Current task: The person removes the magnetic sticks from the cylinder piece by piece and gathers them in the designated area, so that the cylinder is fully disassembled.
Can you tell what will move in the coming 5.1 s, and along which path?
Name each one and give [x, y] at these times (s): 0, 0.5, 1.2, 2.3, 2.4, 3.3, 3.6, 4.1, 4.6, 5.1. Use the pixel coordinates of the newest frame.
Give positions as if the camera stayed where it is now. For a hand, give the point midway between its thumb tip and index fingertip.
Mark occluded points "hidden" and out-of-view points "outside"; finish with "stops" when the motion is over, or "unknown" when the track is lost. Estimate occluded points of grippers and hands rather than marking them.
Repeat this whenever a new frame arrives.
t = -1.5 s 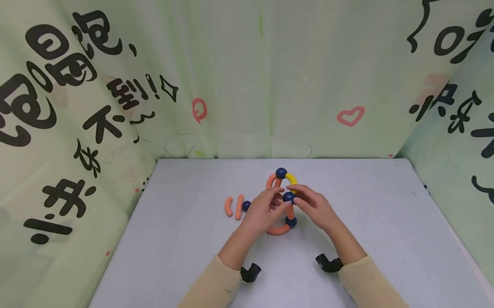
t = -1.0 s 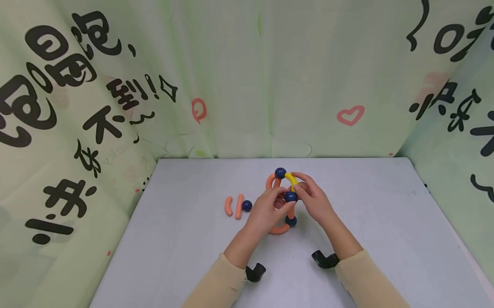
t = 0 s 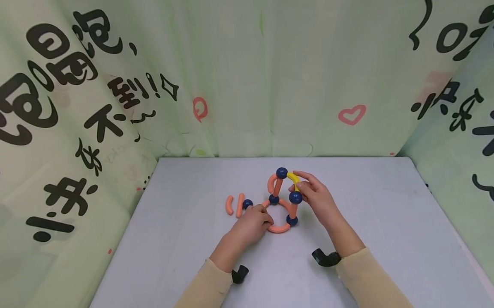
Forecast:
dark blue magnetic ball: [296, 198] [297, 200] [295, 200] [294, 199] [294, 199] [293, 199] [292, 200] [288, 205] stops
yellow curved magnetic stick: [295, 179] [303, 182] [302, 183] [303, 183] [303, 183] [303, 189] [303, 190] [302, 196] stops
orange straight magnetic stick: [293, 210] [294, 213] [292, 213] [291, 215] [291, 215] [290, 215] [290, 215] [286, 218] stops
orange curved magnetic stick: [271, 182] [281, 181] [281, 180] [284, 179] [284, 179] [285, 179] [285, 179] [287, 183] stops
left hand: [278, 223] [277, 216] [276, 207] [300, 198] [300, 198] [299, 198] [298, 200] [295, 205] stops

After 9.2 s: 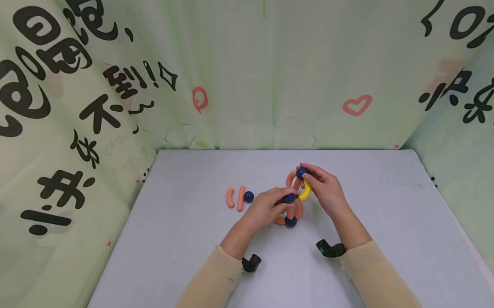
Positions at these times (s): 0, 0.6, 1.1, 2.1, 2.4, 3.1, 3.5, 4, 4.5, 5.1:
dark blue magnetic ball: [288, 198] [285, 197] [279, 193] [224, 184] stops
left hand: [300, 198] [298, 197] [291, 192] [235, 181] [235, 181] [237, 182] [236, 179] [258, 177] [291, 191] [306, 193]

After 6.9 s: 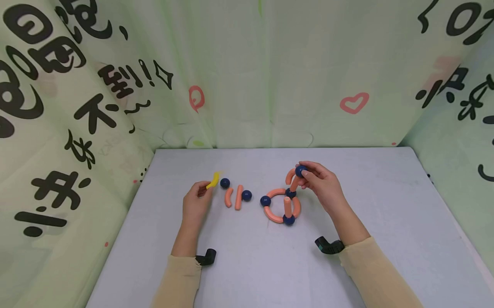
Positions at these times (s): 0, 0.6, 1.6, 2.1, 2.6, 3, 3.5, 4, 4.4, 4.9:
yellow curved magnetic stick: [215, 181] [215, 190] stops
orange straight magnetic stick: [287, 207] [287, 207] [288, 207] [288, 207] [288, 207] [288, 207] [287, 207] [276, 199] [246, 185] [225, 190]
left hand: [220, 185] [220, 193] [228, 186] [279, 204] [296, 215] [296, 214] [295, 213] [285, 203] [257, 193] [231, 195]

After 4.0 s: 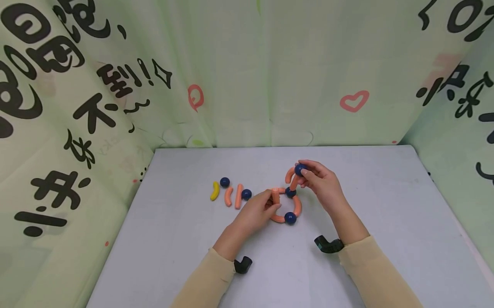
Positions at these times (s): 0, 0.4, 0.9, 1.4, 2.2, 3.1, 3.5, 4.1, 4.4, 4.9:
orange straight magnetic stick: [276, 198] [246, 184] [224, 189] [221, 197] stops
orange curved magnetic stick: [289, 175] [289, 175] [288, 174] [289, 174] [288, 174] [288, 175] [290, 179] [303, 192] [302, 194] hidden
left hand: [285, 202] [257, 192] [231, 194] [228, 201] [279, 212] [298, 217] [287, 217] [275, 208] [274, 205] [292, 185]
right hand: [306, 165] [306, 165] [305, 165] [306, 165] [305, 164] [302, 166] [301, 170] [300, 182] [299, 185] [294, 185]

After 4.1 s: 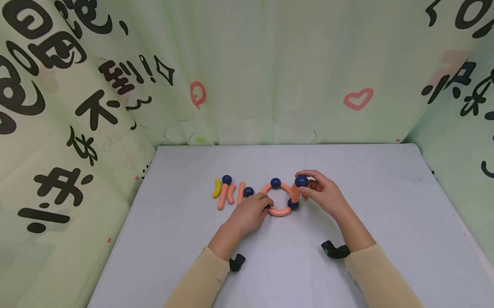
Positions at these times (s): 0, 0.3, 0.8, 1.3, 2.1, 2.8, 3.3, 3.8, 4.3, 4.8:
magnetic stick-and-ball ring structure: [282, 196] [281, 195] [287, 201] stops
orange curved magnetic stick: [306, 191] [304, 193] hidden hidden [306, 188] [308, 182] [326, 182] [326, 186] [331, 177] [331, 177]
left hand: [277, 206] [276, 203] [295, 183] [299, 183] stops
right hand: [303, 180] [302, 183] [297, 183] [298, 184] [302, 184] [309, 184] [327, 183] [329, 186] [323, 177] [297, 181]

